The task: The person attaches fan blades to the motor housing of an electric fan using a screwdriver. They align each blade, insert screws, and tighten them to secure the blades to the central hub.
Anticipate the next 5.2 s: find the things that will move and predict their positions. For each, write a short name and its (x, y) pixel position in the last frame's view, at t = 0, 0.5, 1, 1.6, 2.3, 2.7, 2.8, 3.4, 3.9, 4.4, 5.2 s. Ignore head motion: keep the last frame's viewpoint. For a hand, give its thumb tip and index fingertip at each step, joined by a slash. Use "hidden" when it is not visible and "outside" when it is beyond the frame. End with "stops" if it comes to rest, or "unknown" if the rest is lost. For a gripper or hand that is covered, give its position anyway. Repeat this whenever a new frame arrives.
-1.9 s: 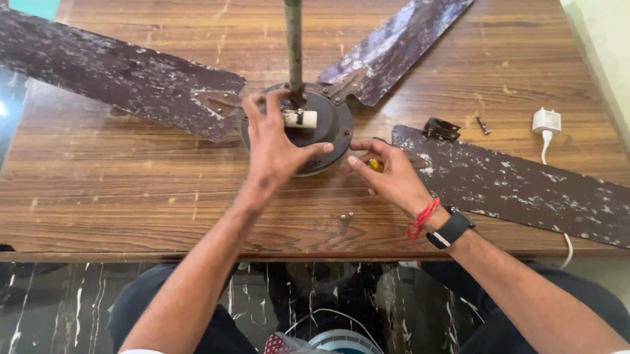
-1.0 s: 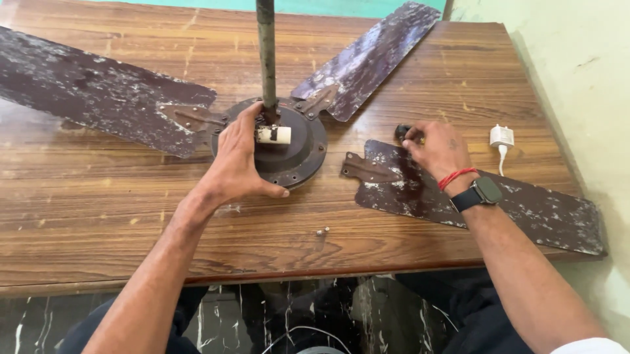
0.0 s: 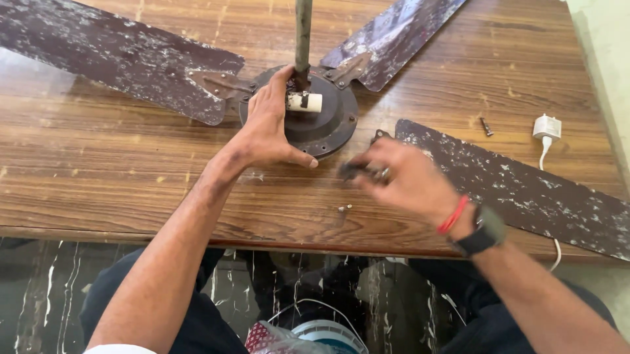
brown fan blade with chipped paint: (512, 190) (512, 190) (512, 190) (512, 190) (512, 190) (512, 190) (512, 190) (509, 191) (506, 195) (488, 197) (477, 198)
black metal shackle clamp: (354, 171) (296, 211) stops
long metal bolt: (485, 127) (485, 127) (485, 127) (481, 119) (322, 225) (317, 225) (318, 224) (321, 231) stops
small yellow screwdriver: (384, 174) (397, 156) (411, 138) (407, 174) (403, 217) (398, 214) (400, 212) hidden hidden hidden (383, 151)
left hand: (314, 163)/(290, 64) (314, 162)/(288, 61) (313, 162)/(289, 62) (313, 162)/(288, 62) (310, 163)/(282, 62) (309, 164)/(281, 63) (309, 164)/(281, 63) (311, 162)/(288, 66) (326, 164)/(300, 81) (339, 147)/(293, 82) (343, 154)/(294, 83)
right hand: (360, 184)/(354, 168) (296, 225)/(293, 202) (389, 142)/(387, 137) (476, 122)/(486, 117) (327, 236)/(329, 228) (325, 234)/(324, 223) (326, 232)/(327, 221) (380, 161)/(385, 133) (381, 156)/(382, 129) (357, 160)/(359, 132) (350, 152)/(359, 124)

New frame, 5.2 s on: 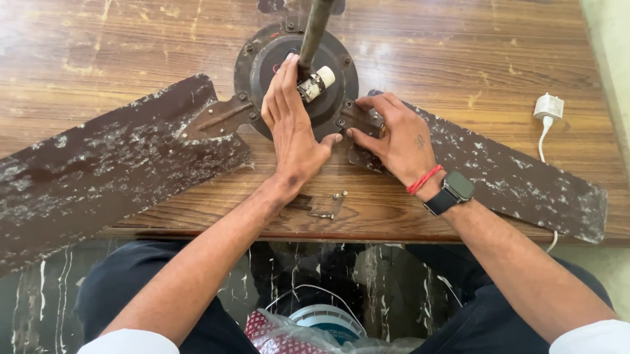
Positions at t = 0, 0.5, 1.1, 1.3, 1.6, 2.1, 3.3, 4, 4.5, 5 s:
left hand: (340, 134)/(290, 58) (343, 133)/(287, 60) (336, 123)/(287, 57) (334, 121)/(288, 57) (331, 118)/(288, 56) (332, 117)/(288, 57) (337, 113)/(287, 52) stops

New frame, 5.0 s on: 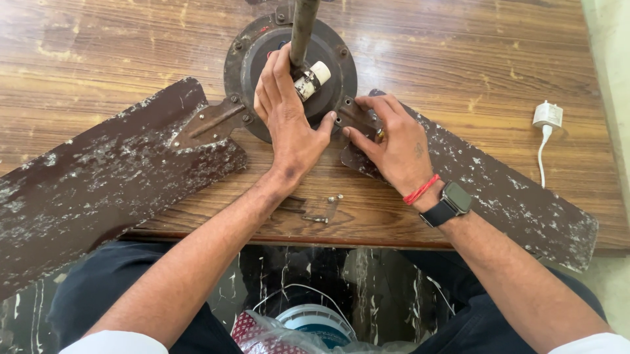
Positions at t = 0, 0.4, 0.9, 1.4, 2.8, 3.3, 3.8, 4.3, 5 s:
small metal screw: (341, 197) (341, 197) (341, 197) (341, 197) (349, 100) stops
small yellow screwdriver: (380, 135) (379, 135) (382, 137) hidden (387, 111) (382, 115) (381, 117) hidden hidden
right hand: (346, 133)/(358, 103) (346, 132)/(357, 100) (347, 132)/(361, 100) (346, 206)/(338, 191) (355, 106)/(353, 93) (353, 107)/(350, 96) (354, 107)/(349, 97) (349, 105)/(354, 97) (358, 105)/(354, 95)

